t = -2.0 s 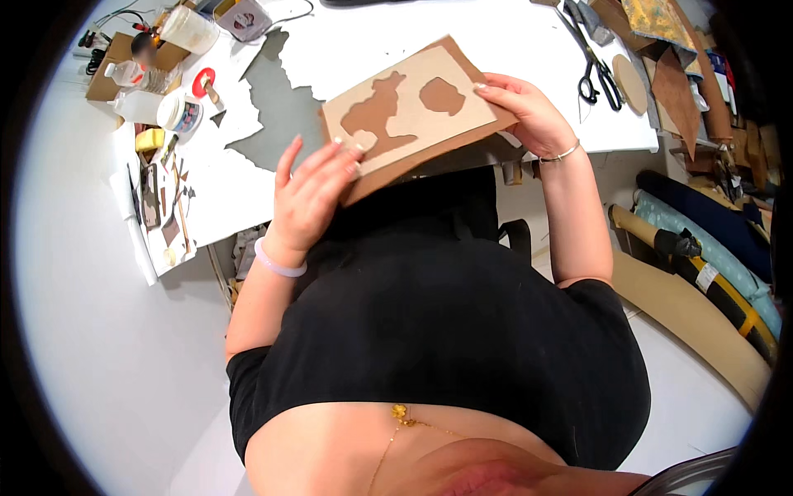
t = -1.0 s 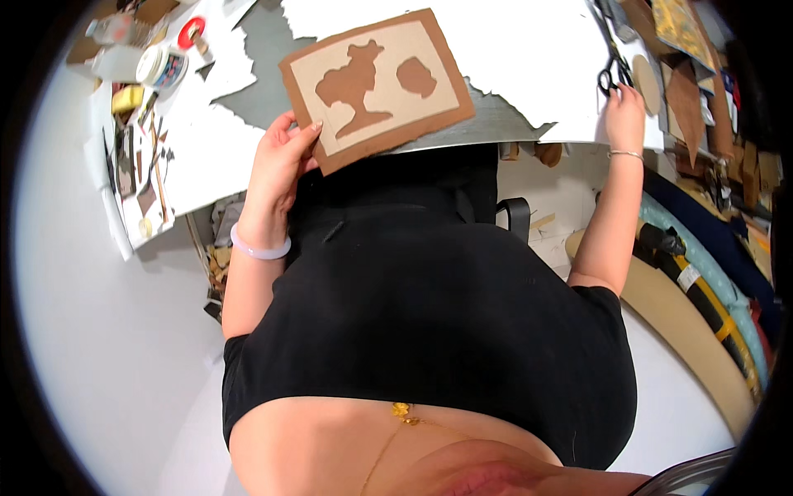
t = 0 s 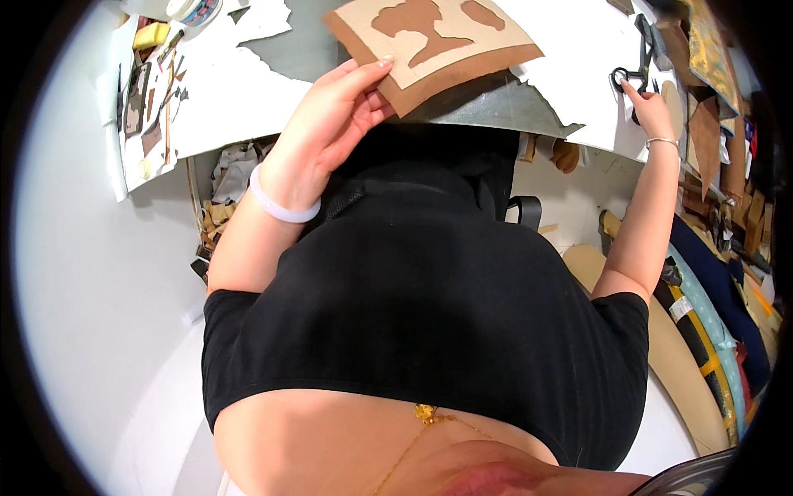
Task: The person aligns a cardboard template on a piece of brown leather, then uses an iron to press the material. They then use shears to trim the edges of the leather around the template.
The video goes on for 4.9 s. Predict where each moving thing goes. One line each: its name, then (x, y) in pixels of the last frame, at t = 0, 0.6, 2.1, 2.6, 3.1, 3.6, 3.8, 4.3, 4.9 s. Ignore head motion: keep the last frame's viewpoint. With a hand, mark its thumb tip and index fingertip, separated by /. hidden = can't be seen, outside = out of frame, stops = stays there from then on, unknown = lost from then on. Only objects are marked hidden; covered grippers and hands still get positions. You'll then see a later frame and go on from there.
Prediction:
brown leather piece with cardboard template: (434, 35) (401, 30) outside hidden hidden hidden hidden hidden hidden
large black shears: (644, 68) (645, 70) (635, 95) (455, 66) (439, 65) (428, 69) (426, 64) (435, 62) (440, 58)
left hand: (384, 60)/(392, 60) (374, 69)/(384, 66) outside outside outside outside outside outside outside
right hand: (621, 83)/(638, 102) (624, 80)/(637, 108) (594, 116)/(585, 113) (427, 186)/(424, 121) (394, 173)/(416, 128) (382, 165)/(411, 135) (382, 160)/(411, 136) (387, 180)/(415, 132) (389, 156)/(417, 136)

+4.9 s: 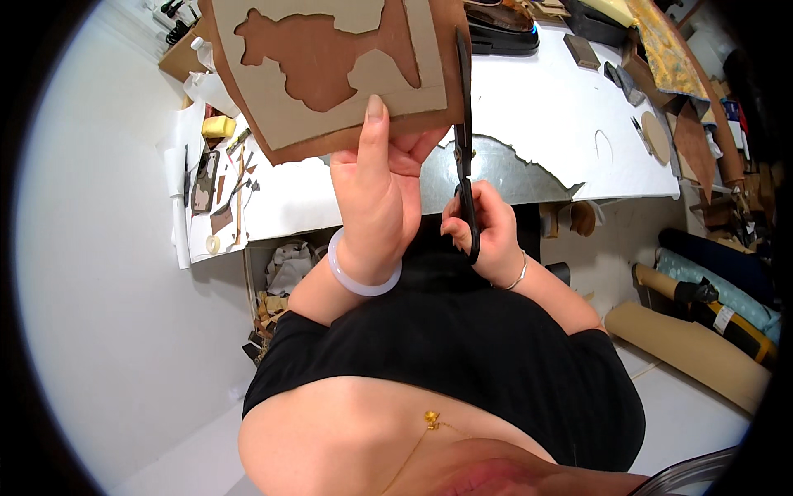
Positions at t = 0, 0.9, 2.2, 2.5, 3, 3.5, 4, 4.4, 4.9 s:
brown leather piece with cardboard template: (336, 50) (347, 38) (345, 44) (348, 50) (338, 50) (343, 47) (356, 45) (361, 42) (371, 40)
large black shears: (465, 154) (473, 151) (481, 153) (491, 144) (485, 137) (492, 132) (504, 127) (504, 119) (519, 106)
left hand: (369, 106)/(402, 85) (383, 123)/(403, 90) (390, 147)/(413, 119) (390, 154)/(411, 117) (384, 157)/(400, 116) (389, 159)/(405, 121) (400, 165)/(417, 128) (400, 162)/(419, 129) (412, 169)/(425, 127)
right hand: (440, 229)/(457, 215) (447, 227)/(463, 209) (452, 228)/(465, 209) (463, 228)/(467, 196) (450, 219)/(462, 192) (467, 225)/(466, 190) (472, 210)/(472, 179) (466, 195)/(474, 177) (492, 197)/(486, 166)

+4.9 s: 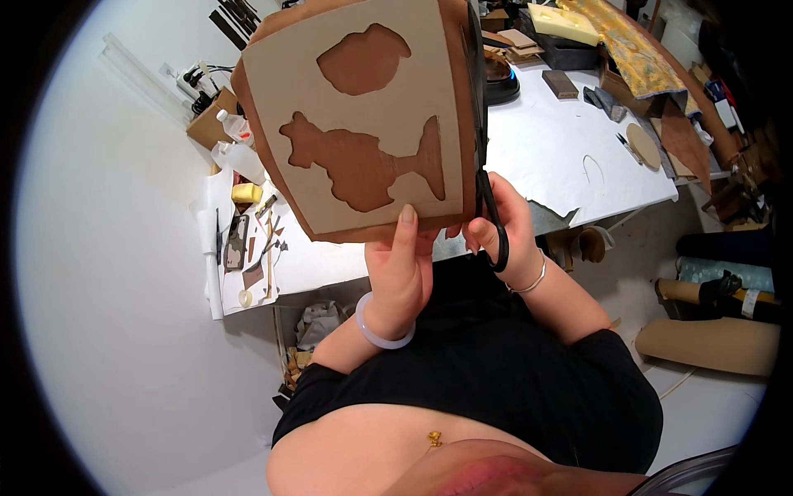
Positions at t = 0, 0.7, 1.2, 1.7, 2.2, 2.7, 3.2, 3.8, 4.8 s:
brown leather piece with cardboard template: (362, 119) (384, 118) (388, 117) (392, 115) (420, 199) (402, 253) (398, 257) (342, 186) (329, 167)
large black shears: (481, 151) (501, 129) (501, 128) (500, 124) (532, 168) (532, 277) (524, 267) (484, 237) (461, 223)
left hand: (404, 216)/(412, 182) (418, 218)/(413, 180) (421, 216)/(418, 179) (424, 211)/(420, 175) (390, 247)/(398, 235) (356, 288)/(368, 284) (389, 287)/(399, 281) (356, 225)/(362, 210) (345, 205)/(342, 184)
right hand: (467, 228)/(467, 206) (478, 202)/(487, 190) (474, 190)/(487, 187) (476, 184)/(492, 188) (546, 194)/(528, 214) (547, 300)/(551, 310) (540, 294)/(542, 302) (510, 282)/(497, 278) (468, 286)/(474, 268)

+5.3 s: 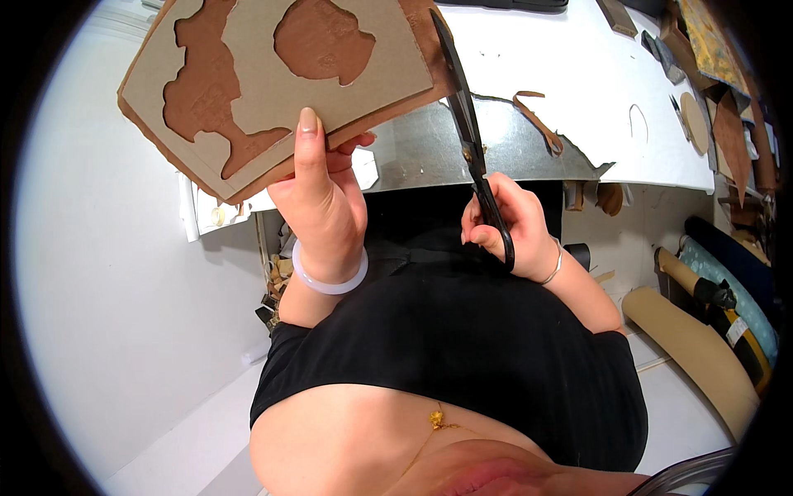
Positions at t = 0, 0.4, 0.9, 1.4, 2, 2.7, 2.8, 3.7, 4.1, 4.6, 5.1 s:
brown leather piece with cardboard template: (275, 72) (273, 72) (302, 72) (311, 73) (307, 72) (351, 75) (351, 75) (372, 72) (387, 74) (384, 73) (368, 68)
large black shears: (472, 153) (472, 151) (487, 143) (492, 140) (490, 140) (517, 137) (517, 137) (538, 125) (551, 118) (544, 110) (531, 104)
left hand: (297, 124)/(304, 97) (290, 123)/(306, 98) (326, 133)/(329, 106) (337, 136)/(337, 108) (337, 135)/(337, 108) (376, 151)/(372, 117) (376, 151)/(373, 117) (393, 159)/(391, 124) (403, 165)/(400, 129) (398, 160)/(393, 125) (376, 149)/(375, 116)
right hand: (463, 240)/(481, 216) (462, 234)/(483, 218) (482, 245)/(490, 211) (476, 235)/(489, 208) (474, 231)/(491, 210) (499, 220)/(501, 197) (498, 219)/(501, 197) (527, 224)/(517, 193) (537, 212)/(526, 184) (520, 193)/(525, 183) (510, 176)/(524, 181)

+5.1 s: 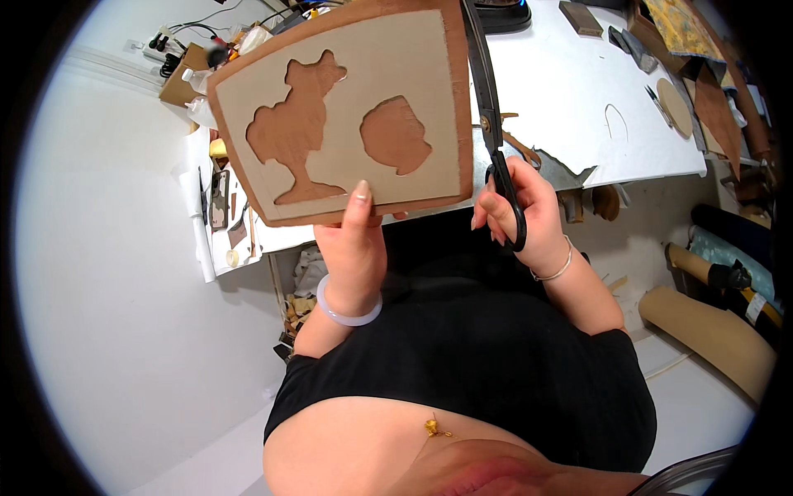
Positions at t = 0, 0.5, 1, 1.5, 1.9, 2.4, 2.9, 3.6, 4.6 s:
brown leather piece with cardboard template: (343, 119) (367, 192) (330, 170) (315, 150) (322, 151) (325, 149) (324, 147) (341, 153) (346, 154)
large black shears: (491, 128) (519, 175) (511, 228) (470, 216) (476, 206) (477, 200) (478, 198) stops
thin brown leather offcut: hidden (463, 170) (421, 193) (430, 186) (438, 180) (441, 171) (440, 167) hidden hidden
left hand: (357, 189)/(356, 160) (351, 218)/(365, 213) (319, 215)/(322, 199) (289, 207)/(292, 181) (291, 205)/(291, 182) (292, 203)/(293, 180) (290, 202)/(292, 179) (309, 209)/(309, 184) (312, 210)/(314, 185)
right hand: (479, 198)/(496, 200) (531, 211)/(526, 226) (536, 275)/(533, 275) (507, 268)/(494, 267) (489, 271)/(500, 256) (489, 263)/(502, 250) (491, 262)/(505, 252) (499, 264)/(504, 248) (502, 267)/(504, 247)

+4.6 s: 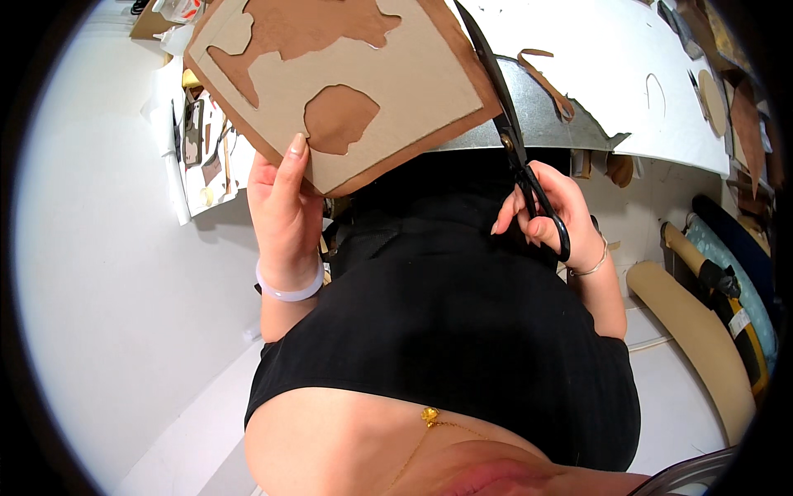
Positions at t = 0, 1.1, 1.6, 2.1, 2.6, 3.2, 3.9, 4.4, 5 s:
brown leather piece with cardboard template: (339, 72) (351, 74) (361, 77) (358, 75) (362, 73) (379, 64) (385, 67) (402, 73) (410, 76)
large black shears: (512, 140) (520, 138) (522, 134) (521, 132) (519, 131) (523, 120) (527, 117) (537, 110) (544, 108)
left hand: (291, 144)/(295, 111) (301, 147)/(306, 114) (316, 147)/(315, 114) (314, 146)/(317, 111) (319, 143)/(320, 111) (342, 146)/(347, 116) (348, 148)/(350, 117) (358, 154)/(360, 124) (363, 159)/(368, 129)
right hand: (528, 235)/(527, 206) (527, 225)/(531, 203) (536, 221)/(534, 198) (534, 222)/(532, 199) (517, 201)/(529, 195) (546, 199)/(529, 186) (530, 184)/(532, 184) (544, 187)/(537, 178) (554, 188)/(540, 177)

